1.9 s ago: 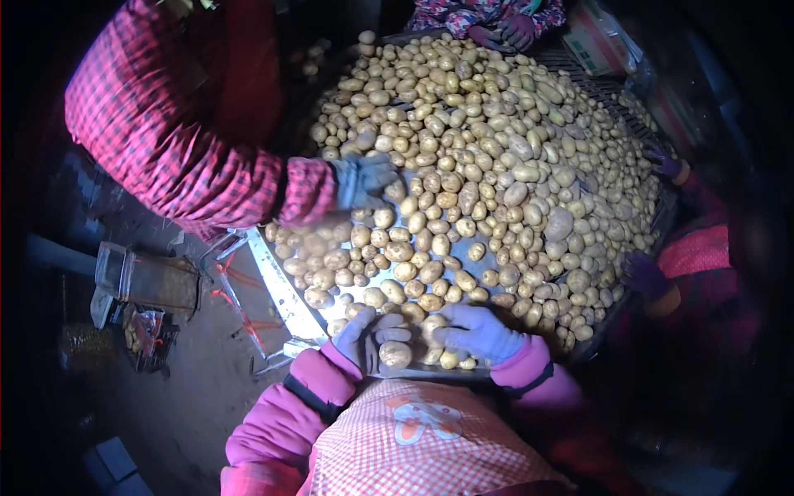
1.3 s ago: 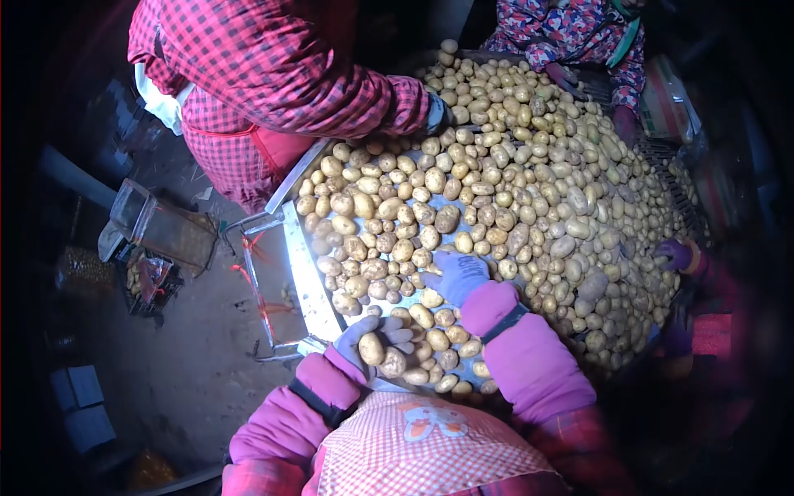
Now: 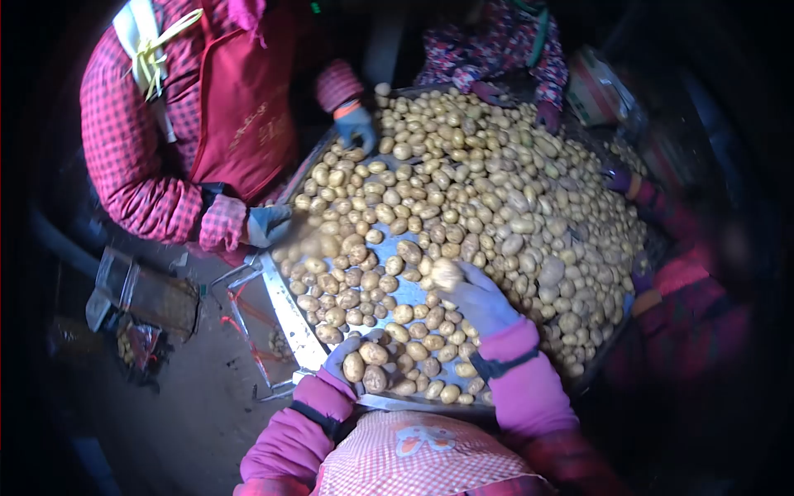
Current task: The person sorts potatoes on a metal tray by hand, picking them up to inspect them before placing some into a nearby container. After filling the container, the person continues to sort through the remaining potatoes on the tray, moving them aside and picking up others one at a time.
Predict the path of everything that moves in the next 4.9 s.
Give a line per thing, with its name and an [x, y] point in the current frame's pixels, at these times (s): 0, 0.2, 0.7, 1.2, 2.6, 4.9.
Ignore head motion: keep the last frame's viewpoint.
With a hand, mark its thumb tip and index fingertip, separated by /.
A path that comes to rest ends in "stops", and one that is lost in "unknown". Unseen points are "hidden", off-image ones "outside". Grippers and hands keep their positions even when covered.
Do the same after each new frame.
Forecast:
round brown-speckled potato: [375, 378] [377, 379] [371, 381] [370, 385] [319, 415] hidden
oval yellow potato: [354, 366] [356, 365] [354, 367] [348, 368] [295, 404] hidden
oval yellow potato: [373, 353] [377, 354] [377, 358] [371, 360] [313, 391] hidden
pale yellow potato: [447, 275] [521, 328] [522, 458] hidden hidden hidden
left hand: [356, 338]/[383, 338] [361, 336]/[390, 341] [362, 337]/[392, 344] [348, 330]/[383, 342] [293, 373]/[326, 377] outside
right hand: [451, 281]/[445, 265] [526, 327]/[509, 316] [527, 453]/[518, 449] [545, 415]/[544, 407] [450, 391]/[457, 379] outside

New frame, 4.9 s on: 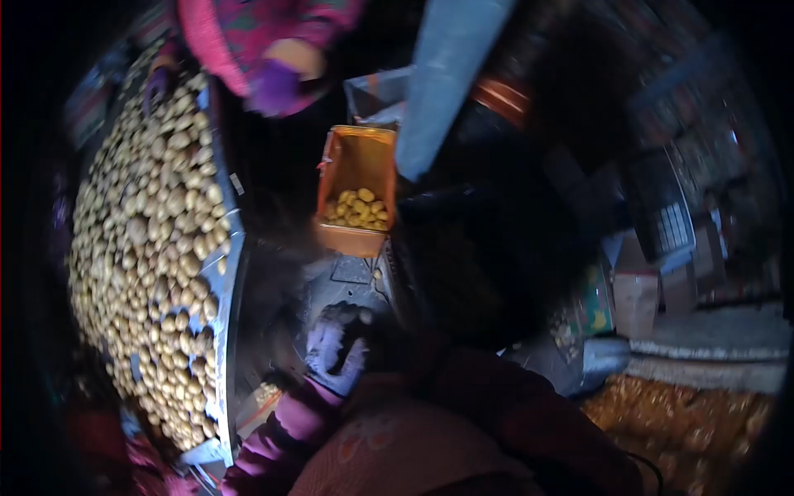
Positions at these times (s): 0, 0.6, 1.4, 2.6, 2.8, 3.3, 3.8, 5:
left hand: [364, 347]/[362, 319] [341, 333]/[346, 321] [201, 405]/[194, 394] [154, 398]/[146, 391] [173, 405]/[162, 393] [201, 433]/[186, 428] stops
right hand: [351, 335]/[338, 347] [472, 257]/[459, 253] [202, 264]/[201, 250] [199, 263]/[197, 251] [195, 263]/[195, 253] [182, 271]/[180, 260] [166, 384]/[152, 371] [201, 353]/[195, 339]

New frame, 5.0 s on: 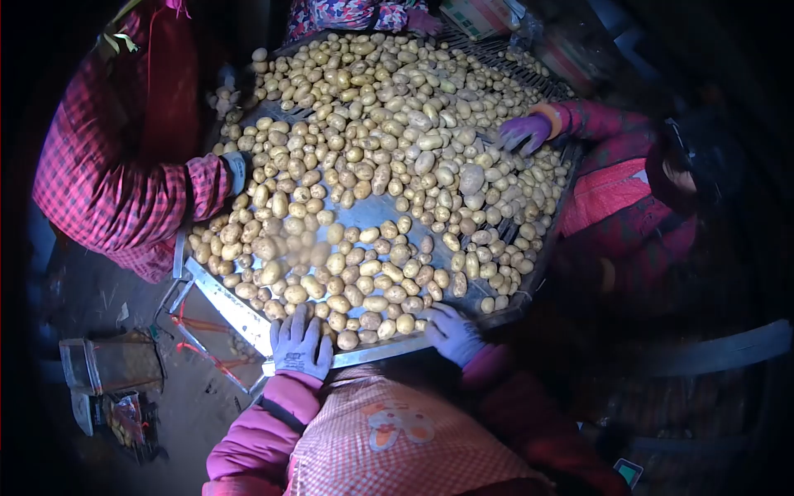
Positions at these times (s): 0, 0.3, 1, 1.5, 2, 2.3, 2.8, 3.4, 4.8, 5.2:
blemished tan potato: hidden hidden hidden [412, 284] [440, 287] [399, 286] [415, 296] [430, 294] [373, 318] [394, 335]
long yellow potato: hidden hidden hidden hidden hidden [459, 268] [427, 316] [439, 315] [387, 347] [512, 352]
smooth yellow potato: hidden hidden hidden hidden hidden hidden hidden hidden [404, 367] [508, 371]
left hand: [326, 342]/[316, 321] [326, 342]/[317, 321] [375, 318]/[372, 309] [392, 274]/[412, 266] [443, 275]/[450, 270] [383, 274]/[407, 282] [398, 288]/[424, 287] [420, 291]/[435, 294] [357, 316]/[372, 297] [375, 317]/[394, 314]
right hand: [430, 324]/[432, 307] [464, 284]/[471, 271] [397, 266]/[389, 252] [459, 254]/[451, 244] [459, 276]/[451, 252] [455, 283]/[455, 253] [503, 296]/[507, 279] [502, 247]/[504, 229] [397, 347]/[378, 351] [524, 353]/[504, 350]

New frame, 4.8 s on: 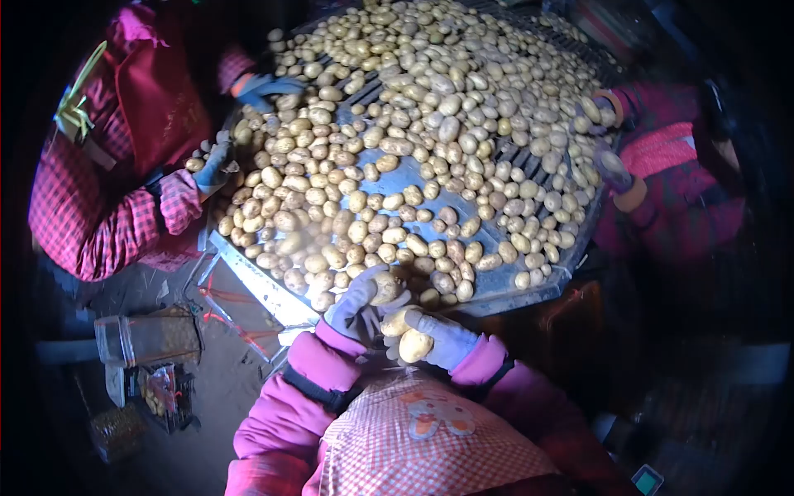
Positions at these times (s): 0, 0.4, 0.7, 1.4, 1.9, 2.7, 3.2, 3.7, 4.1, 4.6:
blemished tan potato: [383, 289] [409, 308] [496, 327] [622, 337] hidden hidden hidden hidden hidden hidden
long yellow potato: [398, 321] [544, 336] hidden hidden hidden hidden hidden hidden hidden hidden
smooth yellow potato: [416, 345] [537, 358] hidden hidden hidden hidden hidden hidden hidden hidden
left hand: [365, 286]/[385, 266] [387, 288]/[410, 285] [491, 305]/[501, 303] [486, 325]/[475, 318] [464, 320]/[463, 285] [341, 173]/[317, 150] [388, 230]/[376, 195] [348, 209]/[329, 184] [359, 281]/[339, 236] [386, 306]/[380, 263]
right hand: [409, 322]/[389, 325] [557, 339]/[536, 334] [586, 404]/[580, 398] [617, 338]/[616, 334] [572, 280]/[581, 267] [534, 251]/[541, 243] stops

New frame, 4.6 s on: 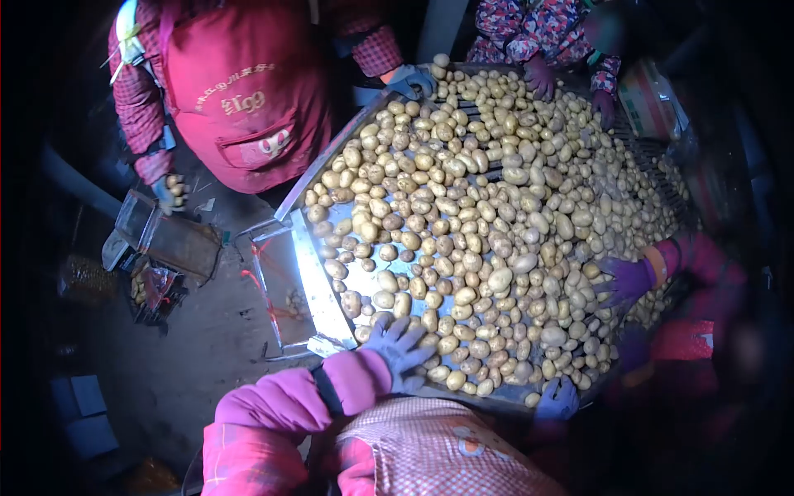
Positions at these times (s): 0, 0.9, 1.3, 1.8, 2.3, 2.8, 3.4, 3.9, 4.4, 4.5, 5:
small yellow potato: hidden hidden [336, 287] [363, 279] [390, 272] [543, 386] hidden hidden hidden hidden hidden
oblong pale yellow potato: hidden hidden hidden hidden hidden [534, 398] [435, 354] [419, 335] [385, 327] [390, 322] [362, 327]
small oval yellow potato: hidden hidden hidden hidden hidden hidden hidden hidden [418, 320] [435, 321] [385, 322]
left hand: [422, 371]/[437, 334] [371, 214]/[357, 206] [338, 255]/[348, 261] [409, 291]/[396, 268] [402, 288]/[397, 268] [526, 403]/[533, 371] [462, 323]/[473, 334] [411, 319]/[430, 310] [366, 310]/[390, 304] [364, 304]/[393, 304] [355, 292]/[389, 303]
right hand: [556, 380]/[564, 378] [560, 379]/[566, 377] [556, 380]/[564, 378] [555, 381]/[562, 377] [557, 378]/[565, 374] [553, 387]/[531, 381] [610, 450]/[609, 440] [573, 325]/[579, 310] [444, 324]/[428, 295] [446, 328]/[433, 304] [505, 339]/[517, 316]

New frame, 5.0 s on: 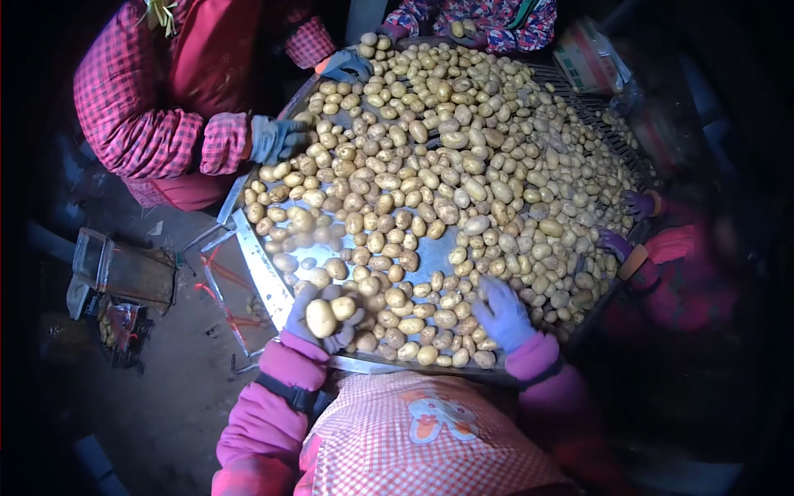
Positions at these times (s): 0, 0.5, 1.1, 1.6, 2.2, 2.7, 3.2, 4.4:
oblong pale yellow potato: [320, 317] [320, 328] [321, 329] [341, 329] [367, 330] [362, 327] [363, 329] [369, 335]
small oval yellow potato: [342, 308] [339, 315] [338, 314] [362, 322] [389, 330] [379, 327] [379, 328] [393, 333]
large mottled potato: hidden hidden [497, 325] [497, 325] [497, 325] [497, 325] [497, 325] [502, 309]
left hand: [306, 283]/[343, 287] [314, 294]/[336, 297] [316, 296]/[340, 297] [343, 295]/[367, 300] [374, 297]/[397, 305] [369, 291]/[391, 304] [369, 293]/[395, 303] [376, 296]/[399, 303]
right hand: [470, 304]/[477, 278] [431, 294]/[433, 269] [508, 309]/[522, 284] [504, 320]/[511, 308] [467, 302]/[479, 281] [542, 362]/[528, 358] [552, 399]/[546, 391] [510, 305]/[496, 293]

